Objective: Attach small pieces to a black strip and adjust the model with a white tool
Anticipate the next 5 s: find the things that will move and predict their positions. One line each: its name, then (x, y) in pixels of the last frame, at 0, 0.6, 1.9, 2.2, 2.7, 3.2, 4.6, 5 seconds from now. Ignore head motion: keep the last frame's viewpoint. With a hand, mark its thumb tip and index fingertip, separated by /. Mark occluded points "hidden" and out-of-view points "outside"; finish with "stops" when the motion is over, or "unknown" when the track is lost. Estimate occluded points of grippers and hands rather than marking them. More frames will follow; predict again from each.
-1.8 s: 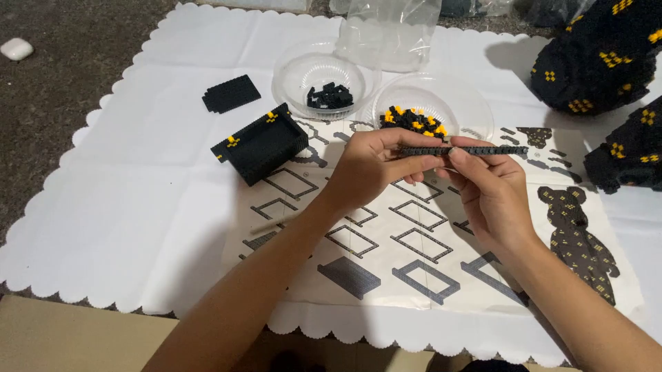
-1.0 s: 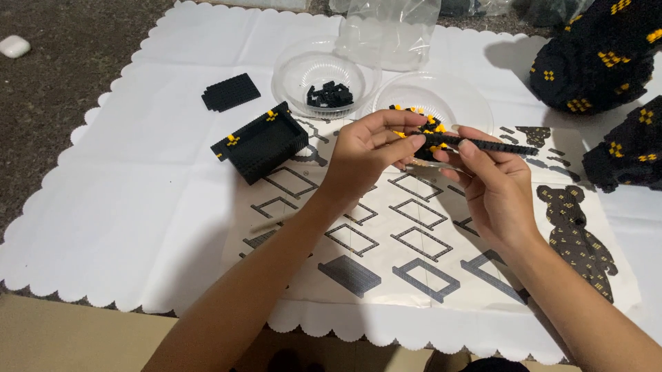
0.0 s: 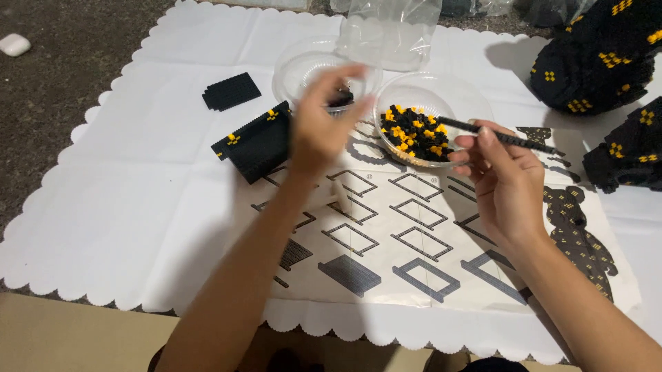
long black brick strip: (498, 136) (497, 133) (495, 134) (492, 135) (485, 137) stops
left hand: (368, 100)/(365, 74) (328, 128)/(333, 91) (358, 121)/(349, 127) (325, 91)/(329, 88) (319, 119)/(342, 107) (339, 119)/(351, 118) (423, 145)/(433, 138) (426, 151)/(431, 138)
right hand: (483, 135)/(476, 128) (484, 131)/(473, 125) (483, 131)/(475, 142) (477, 135)/(468, 137) (471, 137)/(461, 144) (471, 137)/(461, 150) (455, 151)/(460, 136) (450, 151)/(451, 136)

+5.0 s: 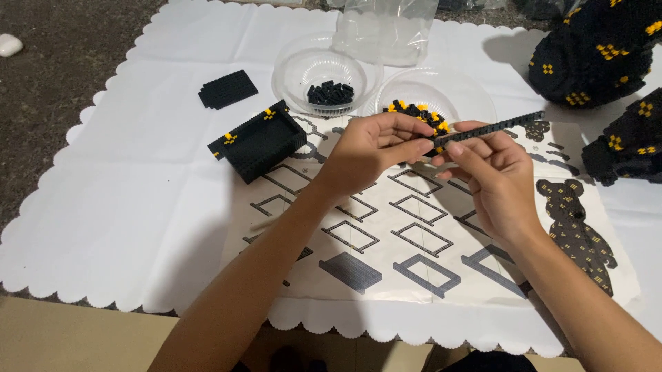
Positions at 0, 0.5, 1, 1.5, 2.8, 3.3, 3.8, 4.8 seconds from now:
left hand: (427, 147)/(432, 134) (428, 144)/(430, 135) (422, 131)/(430, 125) (426, 138)/(431, 128) stops
right hand: (451, 147)/(451, 131) (444, 158)/(448, 136) (444, 157)/(447, 136) (443, 160)/(448, 137) (440, 158)/(443, 135) stops

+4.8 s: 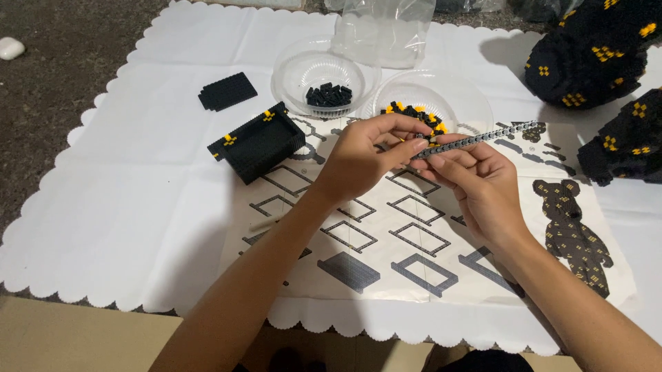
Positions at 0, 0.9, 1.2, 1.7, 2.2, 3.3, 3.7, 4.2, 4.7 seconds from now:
long black brick strip: (476, 139) (476, 139) (476, 139) (473, 143) (480, 134) (483, 140) (486, 146) (487, 148) (484, 143)
left hand: (422, 142)/(427, 129) (422, 146)/(427, 133) (421, 148)/(426, 135) (424, 148)/(429, 136) (430, 157)/(432, 142) (418, 146)/(425, 128) (423, 148)/(426, 129) (426, 150)/(428, 133) (419, 147)/(425, 129)
right hand: (433, 161)/(437, 140) (434, 162)/(436, 139) (431, 164)/(435, 137) (423, 175)/(439, 133) (421, 174)/(443, 130) (440, 155)/(439, 138) stops

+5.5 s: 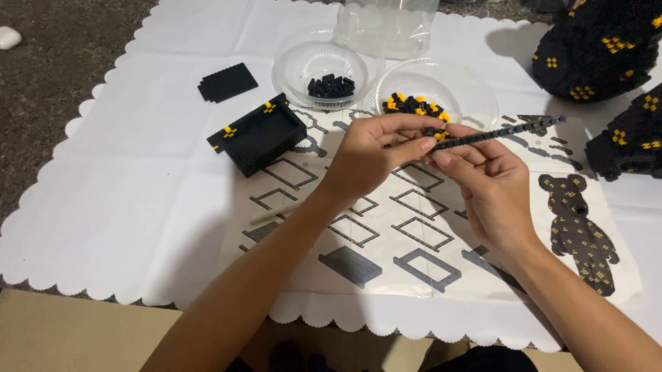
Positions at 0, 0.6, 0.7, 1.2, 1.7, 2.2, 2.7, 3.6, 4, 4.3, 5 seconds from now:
long black brick strip: (495, 134) (496, 134) (493, 132) (485, 130) (442, 203) (438, 195) (436, 196) (439, 194) (438, 194) (436, 193) (438, 198)
small white mallet: (272, 215) (272, 215) (272, 215) (272, 215) (272, 215) (315, 198) (358, 182) (405, 182) (398, 180) stops
small black brick: (429, 132) (425, 135) (425, 136) (422, 138) (413, 164) (405, 188) (394, 191) hidden hidden (394, 192) hidden
left hand: (431, 143)/(438, 124) (433, 137)/(443, 122) (434, 136)/(442, 123) (430, 149)/(430, 133) (394, 184)/(401, 181) (397, 187)/(403, 172) (354, 182)/(356, 180) (398, 186)/(402, 194) (394, 187)/(394, 192) (399, 182)/(400, 189) (393, 186)/(395, 189)
right hand: (439, 160)/(449, 132) (449, 155)/(458, 126) (448, 154)/(456, 124) (433, 158)/(444, 126) (480, 127)/(474, 136) (412, 208)/(411, 171) (413, 208)/(403, 173) (413, 206)/(407, 168) (410, 206)/(402, 168) (409, 207)/(403, 170) (409, 213)/(398, 172)

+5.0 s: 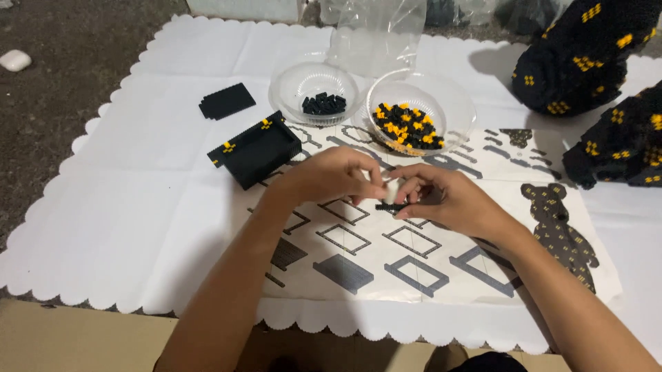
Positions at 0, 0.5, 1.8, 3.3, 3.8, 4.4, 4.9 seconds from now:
long black brick strip: (424, 204) (425, 202) (418, 202) (440, 144) (458, 149) (498, 135) (503, 133)
small white mallet: (381, 184) (384, 184) (389, 189) hidden hidden (342, 164) (342, 164)
small black brick: hidden hidden hidden (383, 141) (411, 144) (448, 125) (455, 121)
left hand: (381, 192)/(383, 195) (381, 193)/(382, 195) (396, 196)/(395, 200) (390, 151)/(389, 133) (404, 154)/(406, 135) (392, 170)/(396, 169) (393, 145)/(393, 132)
right hand: (397, 218)/(387, 180) (397, 220)/(388, 178) (401, 225)/(388, 167) (437, 148)/(491, 98) (435, 157)/(425, 146) (467, 132)/(461, 130) (473, 128)/(468, 126)

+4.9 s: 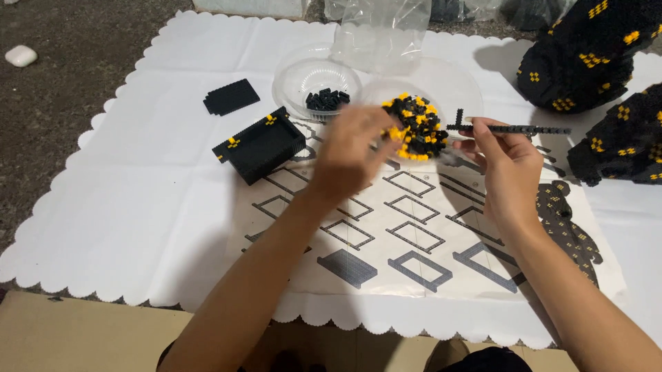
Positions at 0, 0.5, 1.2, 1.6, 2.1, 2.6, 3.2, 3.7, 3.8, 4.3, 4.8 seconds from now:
long black brick strip: (508, 129) (508, 126) (500, 128) (490, 129) (489, 127) (471, 134) (462, 129) (458, 128) stops
small black brick: (459, 117) (459, 112) (446, 119) (445, 127) (443, 138) (420, 151) (417, 159) (415, 163) stops
small black brick: hidden hidden (339, 128) (353, 131) (374, 137) (403, 145) (404, 150) (402, 154) stops
left hand: (397, 141)/(397, 128) (356, 141)/(335, 139) (330, 124)/(340, 120) (331, 100)/(342, 89) (384, 128)/(385, 114) (404, 153)/(407, 131) (405, 157)/(414, 137) (404, 162)/(415, 139) (403, 162)/(415, 141) (401, 162)/(416, 147) (398, 163)/(415, 150)
right hand: (478, 124)/(473, 122) (478, 122)/(474, 117) (467, 126)/(463, 122) (459, 127)/(455, 132) (474, 133)/(457, 134) (427, 167)/(424, 150) (426, 171)/(416, 160) (425, 174)/(416, 166) (425, 174)/(414, 168) (423, 175)/(413, 168) (421, 178)/(414, 170)

